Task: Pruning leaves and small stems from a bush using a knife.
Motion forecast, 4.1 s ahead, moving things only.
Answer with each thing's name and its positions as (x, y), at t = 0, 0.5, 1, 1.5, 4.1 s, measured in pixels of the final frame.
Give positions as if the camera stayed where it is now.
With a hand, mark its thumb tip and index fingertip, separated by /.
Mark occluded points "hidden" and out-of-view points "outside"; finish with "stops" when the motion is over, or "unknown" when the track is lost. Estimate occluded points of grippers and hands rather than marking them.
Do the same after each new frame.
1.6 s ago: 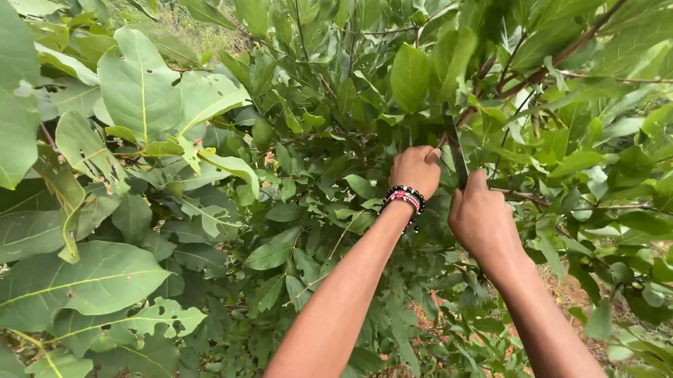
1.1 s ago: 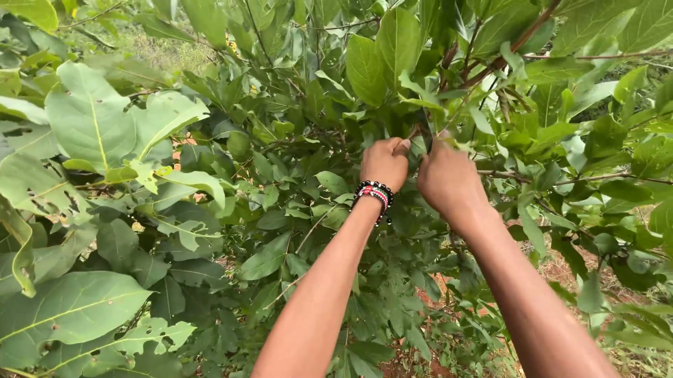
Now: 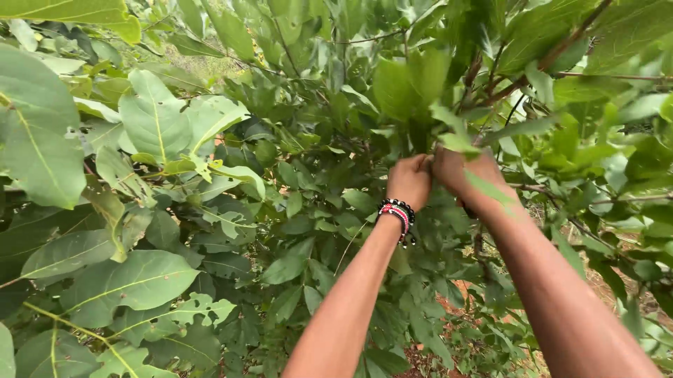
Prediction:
black-handled knife: (467, 206) (457, 173) (445, 149) (462, 165) hidden
thin twig: (429, 160) (432, 146) (431, 145) (383, 170) outside
left hand: (428, 155)/(428, 159) (432, 148)/(424, 163) (428, 152)/(426, 163) (380, 176)/(375, 189) outside
right hand: (439, 148)/(446, 151) (456, 207)/(476, 202) (451, 173)/(460, 169) (454, 200)/(472, 197) unknown

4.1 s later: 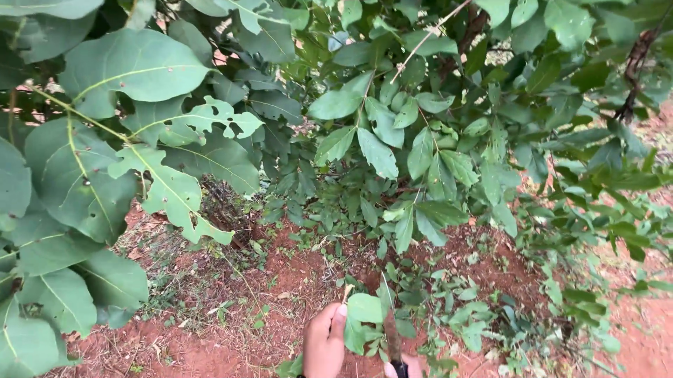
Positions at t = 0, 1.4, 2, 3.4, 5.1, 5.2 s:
black-handled knife: hidden (364, 331) (356, 332) (373, 319) (354, 299) (354, 299)
thin twig: (346, 300) (333, 310) (332, 321) (335, 322) hidden (391, 263)
left hand: (343, 309)/(345, 311) (333, 313)/(336, 313) (332, 325)/(335, 329) (335, 325)/(340, 330) unknown

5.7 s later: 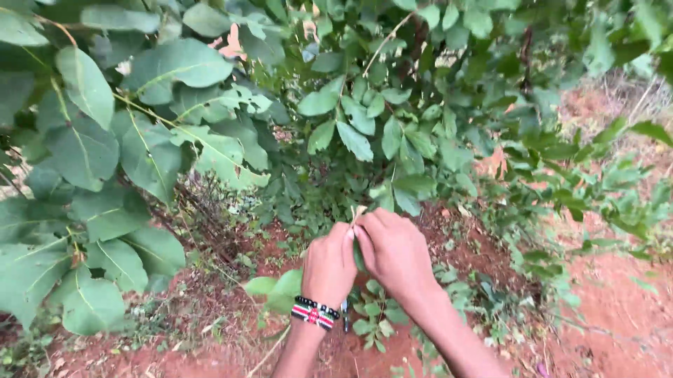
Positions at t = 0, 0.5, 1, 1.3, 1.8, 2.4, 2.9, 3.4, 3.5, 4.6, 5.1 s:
thin twig: (354, 220) (361, 215) (362, 234) (345, 220) (363, 211) (370, 211) (364, 210) (339, 190) (336, 189) (375, 193) (379, 194)
bunch of green leaves: hidden hidden (419, 191) (412, 229) (394, 228) (392, 226) (395, 222) (418, 226) (405, 233) (386, 222) (387, 222)
left hand: (350, 234)/(349, 238) (356, 230)/(352, 235) (355, 244)/(355, 247) (341, 230)/(344, 233) (357, 222)/(359, 217) (361, 223)/(365, 209) (357, 221)/(361, 206) (339, 204)/(358, 198) (336, 202)/(357, 196) (353, 230)/(353, 212) (359, 226)/(356, 213)
right hand: (359, 233)/(363, 230) (367, 226)/(373, 227) (439, 186)/(441, 184) (420, 207)/(412, 208) (373, 224)/(376, 219) (372, 224)/(373, 218) (393, 209)/(396, 201) (409, 203)/(409, 210) (391, 217)/(396, 221) (366, 218)/(367, 210) (374, 217)/(375, 209)

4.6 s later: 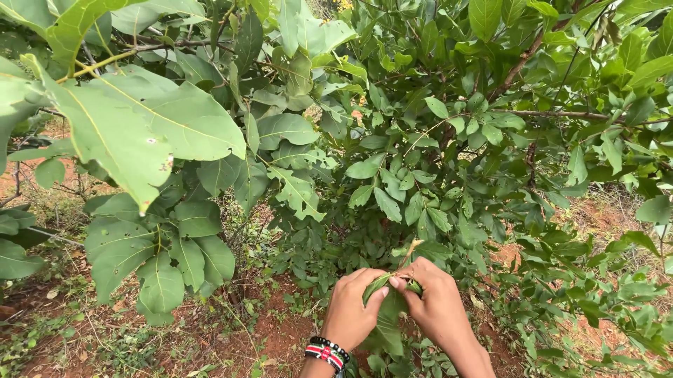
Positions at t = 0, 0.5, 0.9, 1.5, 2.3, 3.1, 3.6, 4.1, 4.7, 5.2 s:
thin twig: (405, 260) (408, 263) (400, 262) (392, 251) (414, 265) (413, 276) (413, 280) (396, 262) (396, 256) (420, 264)
bunch of green leaves: (413, 288) (413, 289) (419, 272) (416, 285) (418, 284) (426, 287) (436, 271) (464, 291) (404, 315) (409, 312)
left hand: (384, 291)/(384, 275) (388, 289)/(386, 277) (383, 288)/(381, 286) (381, 280)/(376, 276) (385, 284)/(386, 269) (394, 296)/(394, 295) (397, 299)/(396, 303) (385, 288)/(385, 291) (387, 280)/(387, 277) (381, 279)/(384, 273)
right hand: (396, 281)/(397, 275) (402, 282)/(403, 276) (432, 266)/(421, 257) (433, 262)/(425, 264) (396, 269)/(397, 274) (409, 283)/(412, 280) (435, 268)/(433, 262) (481, 257)/(472, 263) (396, 291)/(401, 290) (397, 295)/(394, 290)

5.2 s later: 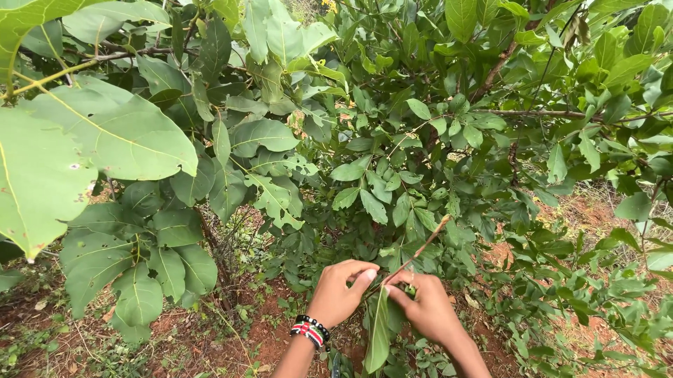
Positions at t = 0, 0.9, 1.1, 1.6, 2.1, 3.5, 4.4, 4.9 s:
thin twig: (410, 258) (406, 238) (411, 241) (394, 214) (383, 206) (355, 214) (382, 210) (396, 215)
bunch of green leaves: (401, 307) (427, 265) (433, 257) (439, 270) (438, 274) (368, 298) (396, 279) (387, 272)
left hand: (372, 274)/(375, 268) (379, 280)/(382, 283) (382, 276)/(384, 280) (372, 253)/(376, 259) (366, 245)/(365, 251) (346, 250)/(342, 258) (354, 254)/(357, 253) (361, 259)/(364, 259)
right hand: (388, 290)/(386, 285) (398, 273)/(396, 265) (418, 247)/(416, 243) (451, 238)/(443, 244) (422, 234)/(430, 239) (358, 239)/(356, 235) (380, 251)/(391, 258) (364, 265)/(364, 263)

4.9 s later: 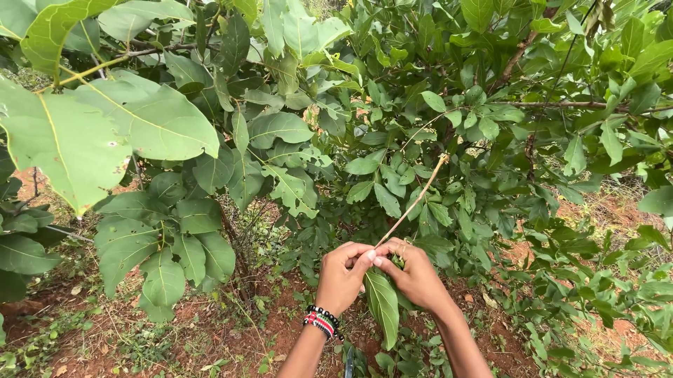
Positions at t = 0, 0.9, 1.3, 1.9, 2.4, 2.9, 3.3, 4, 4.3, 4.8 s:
thin twig: (408, 210) (404, 219) (372, 207) (381, 195) (405, 211) (379, 211) (383, 227) (355, 222) (364, 220) (368, 228)
bunch of green leaves: (399, 267) (413, 264) (454, 274) (381, 281) (385, 280) (376, 278) (390, 267) (470, 254) (481, 275) (460, 313)
left hand: (372, 253)/(376, 253) (368, 260)/(371, 252) (346, 258)/(349, 249) (362, 249)/(364, 243) (363, 258)/(367, 258) (363, 264)/(365, 266) (362, 277)/(366, 282) (331, 294)/(341, 297) (333, 292)/(342, 298) (335, 295)/(344, 302)
right hand: (375, 259)/(375, 257) (422, 240)/(425, 240) (474, 239)/(476, 239) (363, 270)/(367, 255) (374, 261)/(375, 256) (376, 258)/(379, 258) (397, 246)/(396, 247) (497, 224)/(494, 233) (491, 232)/(491, 240) (474, 259)/(476, 260)

